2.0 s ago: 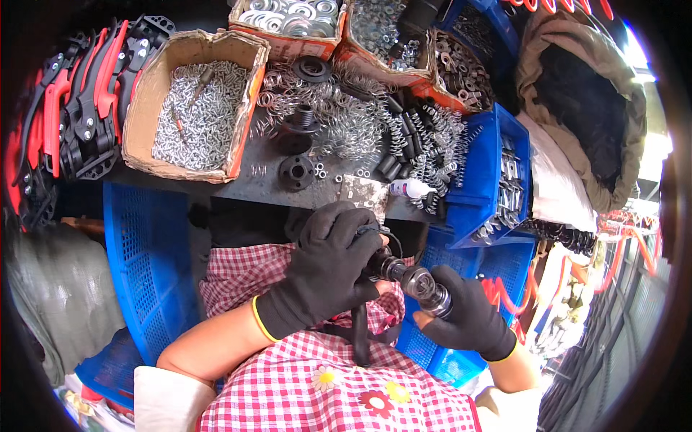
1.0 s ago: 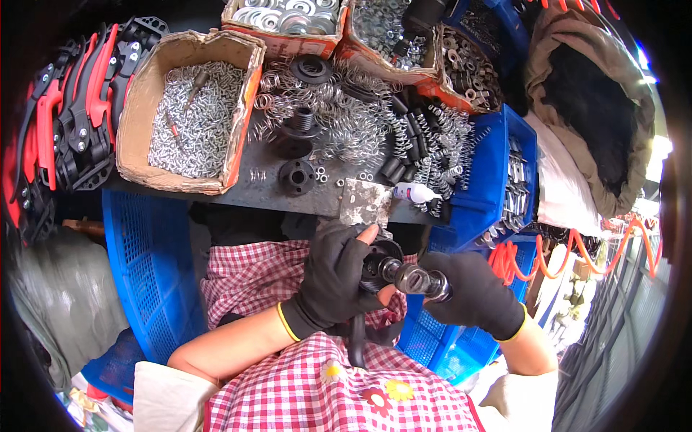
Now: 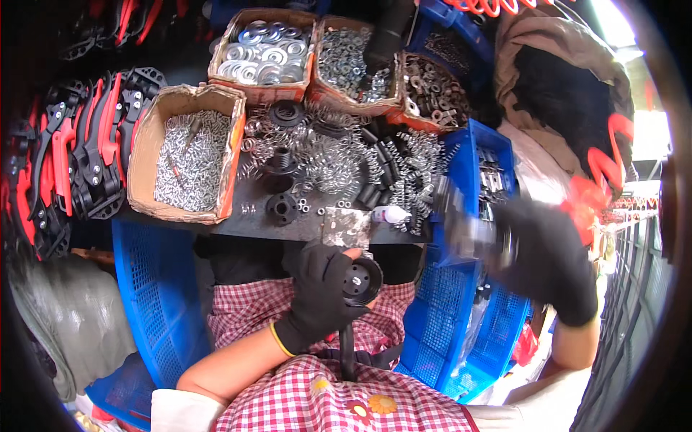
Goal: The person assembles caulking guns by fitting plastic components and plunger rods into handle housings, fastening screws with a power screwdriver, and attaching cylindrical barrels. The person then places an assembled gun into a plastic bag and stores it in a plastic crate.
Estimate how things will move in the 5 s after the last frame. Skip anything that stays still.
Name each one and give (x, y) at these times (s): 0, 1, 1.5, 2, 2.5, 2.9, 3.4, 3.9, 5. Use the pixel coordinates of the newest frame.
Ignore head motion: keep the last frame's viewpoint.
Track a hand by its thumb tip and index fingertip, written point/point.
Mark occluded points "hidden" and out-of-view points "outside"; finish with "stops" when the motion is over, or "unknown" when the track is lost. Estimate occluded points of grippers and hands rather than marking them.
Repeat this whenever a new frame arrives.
black caulking gun handle with red trigger and plunger rod: (358, 285) (358, 284) (359, 291) (362, 285) (362, 285) (362, 285) (362, 285) (360, 301) (365, 290)
blue and silver pneumatic ratchet wrench: (481, 238) (488, 117) stops
white plastic plunger disc: hidden hidden hidden hidden outside (316, 27) (337, 140) (357, 256) (355, 260)
large steel washer: hidden hidden hidden hidden hidden hidden (234, 50) (376, 236) (376, 242)
small steel nut: hidden hidden hidden hidden hidden hidden (405, 291) (402, 301) (401, 306)
left hand: (372, 296)/(358, 252) (369, 290)/(345, 257) (344, 312)/(381, 272) outside outside (247, 79)/(246, 65) (239, 52)/(237, 42) (366, 241)/(362, 236) (368, 243)/(364, 240)
right hand: (494, 250)/(497, 226) (307, 283)/(304, 275) (363, 159)/(359, 150) (344, 87)/(345, 83) (430, 336)/(418, 322) (425, 326)/(417, 306) (409, 317)/(410, 281) (402, 370)/(398, 316) (397, 355)/(411, 298)

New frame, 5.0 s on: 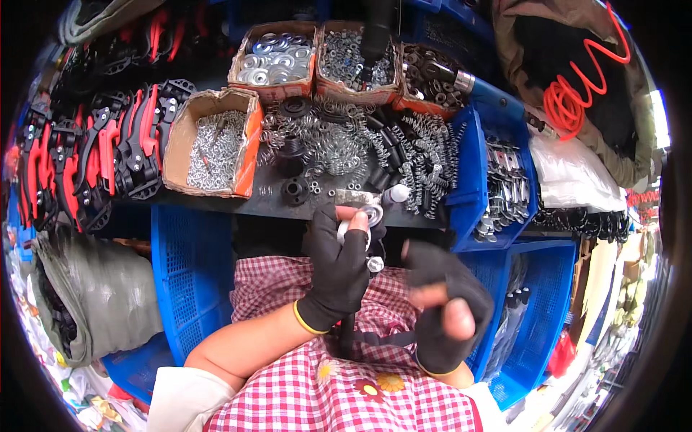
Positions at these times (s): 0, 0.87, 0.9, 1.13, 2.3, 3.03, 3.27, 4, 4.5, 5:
black caulking gun handle with red trigger and plunger rod: (365, 265) (352, 238) (352, 238) (352, 238) (346, 303) (343, 297) (352, 260) hidden hidden hidden
white plastic plunger disc: (351, 232) (332, 278) (340, 278) (375, 286) (378, 259) (377, 266) (377, 265) (374, 245) (381, 266) (375, 256)
large steel washer: (371, 214) (357, 272) (362, 275) hidden hidden hidden (385, 264) hidden hidden hidden
left hand: (361, 214)/(360, 213) (359, 291)/(365, 256) (362, 294)/(370, 258) (379, 313)/(384, 271) (390, 292)/(397, 274) (370, 276)/(377, 251) (340, 259)/(344, 241) unknown
right hand: (373, 319)/(384, 255) (414, 314)/(407, 250) (430, 305)/(424, 245) (375, 301)/(368, 256) (407, 209)/(413, 196) (391, 281)/(381, 262) (402, 295)/(398, 264) (387, 245)/(423, 217) (406, 277)/(397, 234) (392, 317)/(372, 276)

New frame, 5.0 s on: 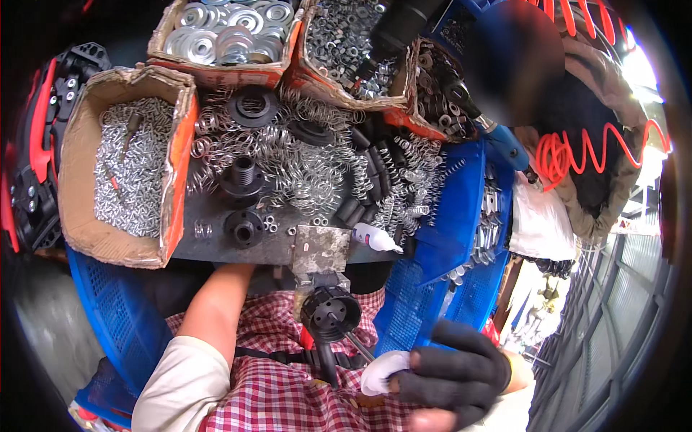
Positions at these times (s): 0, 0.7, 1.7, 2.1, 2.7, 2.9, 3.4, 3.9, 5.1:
black caulking gun handle with red trigger and plunger rod: hidden hidden hidden (355, 294) (354, 288) (354, 290) (341, 266) (294, 334) (483, 377)
white plastic plunger disc: (386, 373) (386, 372) hidden hidden (401, 368) (395, 321) (388, 281) (296, 316) hidden
right hand: outside/(397, 411) (411, 417)/(419, 338) (366, 387)/(363, 377) (407, 374)/(385, 367) (410, 364)/(409, 312) (403, 346)/(382, 353) (433, 363)/(447, 285) (335, 301)/(342, 284) outside/(490, 209)

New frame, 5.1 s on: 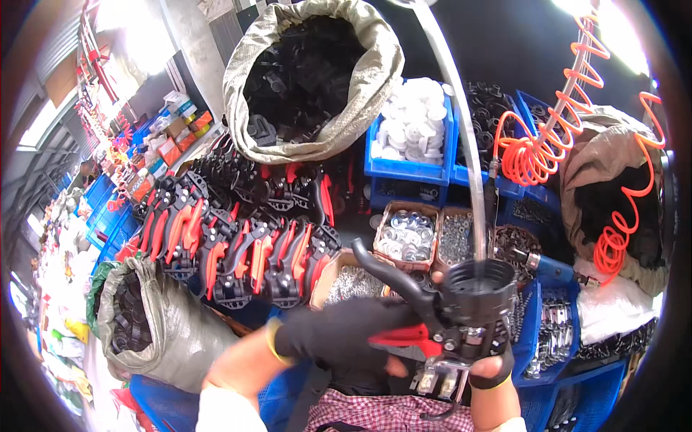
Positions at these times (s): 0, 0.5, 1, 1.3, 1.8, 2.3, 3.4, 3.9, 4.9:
black caulking gun handle with red trigger and plunger rod: (465, 319) (499, 340) (399, 334) (429, 339) (417, 385) (426, 373) (428, 367) (418, 371) (418, 371)
black pneumatic screwdriver: (490, 211) (490, 211) (490, 211) (490, 211) (490, 211) (490, 211) (488, 209) (532, 258) (480, 404)
white plastic plunger disc: (413, 2) (452, 21) (308, 52) (386, 120) (393, 229) (401, 233) (396, 234) (390, 231) hidden
black plastic housing cover: hidden hidden (376, 357) (401, 361) (393, 389) (408, 382) hidden hidden hidden
left hand: (395, 366)/(413, 318) (310, 102)/(311, 104) (411, 342)/(415, 307) (413, 375)/(423, 343) (404, 397)/(408, 373) (421, 386)/(421, 369) (439, 374)/(429, 352) (370, 299)/(373, 285) (406, 375)/(412, 370)
right hand: (482, 366)/(461, 280) (540, 338)/(521, 280) (393, 341)/(423, 302) (417, 352)/(437, 319) (544, 236)/(544, 233) (560, 213)/(562, 207) (470, 218)/(492, 211) (507, 266)/(527, 233) (455, 425)/(506, 373)

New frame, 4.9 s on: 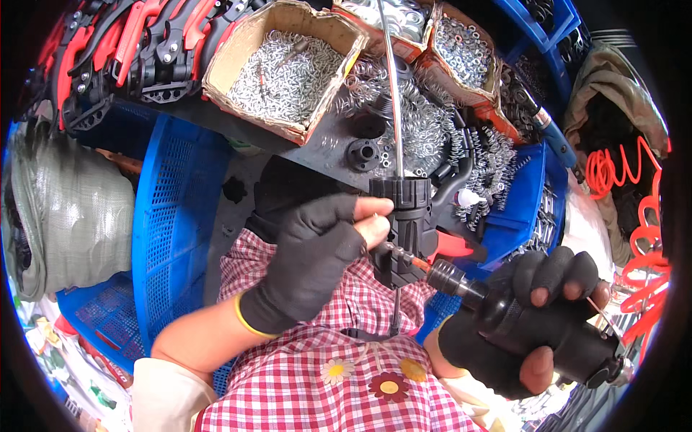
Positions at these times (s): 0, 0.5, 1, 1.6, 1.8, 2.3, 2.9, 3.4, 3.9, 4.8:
black pneumatic screwdriver: (535, 324) (520, 340) (534, 316) (514, 287) (542, 305) (551, 294) (549, 295) (552, 250) (552, 244) (528, 342)
small silver screw: hidden hidden hidden hidden hidden hidden (409, 238) (437, 203) hidden hidden
left hand: (381, 231)/(387, 221) (345, 227)/(376, 230) (370, 241)/(342, 183) (409, 262)/(401, 235) (304, 98)/(288, 91) (289, 73)/(290, 60) (393, 243)/(400, 225) (276, 89)/(266, 84) (280, 76)/(273, 72) (375, 232)/(399, 232)
right hand: (517, 369)/(603, 285) (499, 394)/(593, 306) (535, 348)/(610, 262) (496, 328)/(594, 235) (523, 347)/(607, 260) (538, 322)/(596, 237) (542, 334)/(607, 238) (556, 276)/(589, 173) (538, 279)/(597, 217) (528, 387)/(595, 307)

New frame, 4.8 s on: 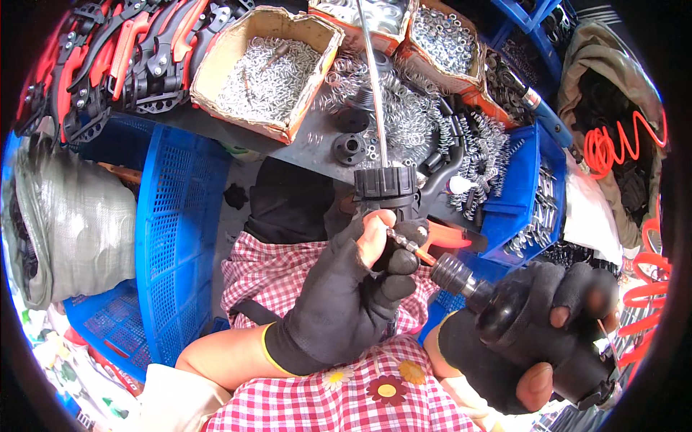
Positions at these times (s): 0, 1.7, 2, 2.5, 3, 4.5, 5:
black caulking gun handle with red trigger and plunger rod: (394, 214) (382, 240) (336, 265) (224, 393) (245, 408) outside outside
black pneumatic screwdriver: (530, 329) (558, 42) (488, 32) hidden hidden (541, 48) (541, 48)
black plastic housing cover: (407, 233) (384, 267) (336, 308) hidden hidden hidden hidden
left hand: (357, 219)/(384, 218) (385, 284)/(375, 227) (358, 339)/(320, 279) (202, 425)/(196, 430) (216, 392)/(208, 393) outside/(437, 419) outside/(600, 350)
right hand: (530, 380)/(602, 286) (538, 26)/(542, 18) (475, 20)/(484, 16) outside/(195, 385) outside/(214, 420) (388, 412)/outside (434, 387)/(481, 342)

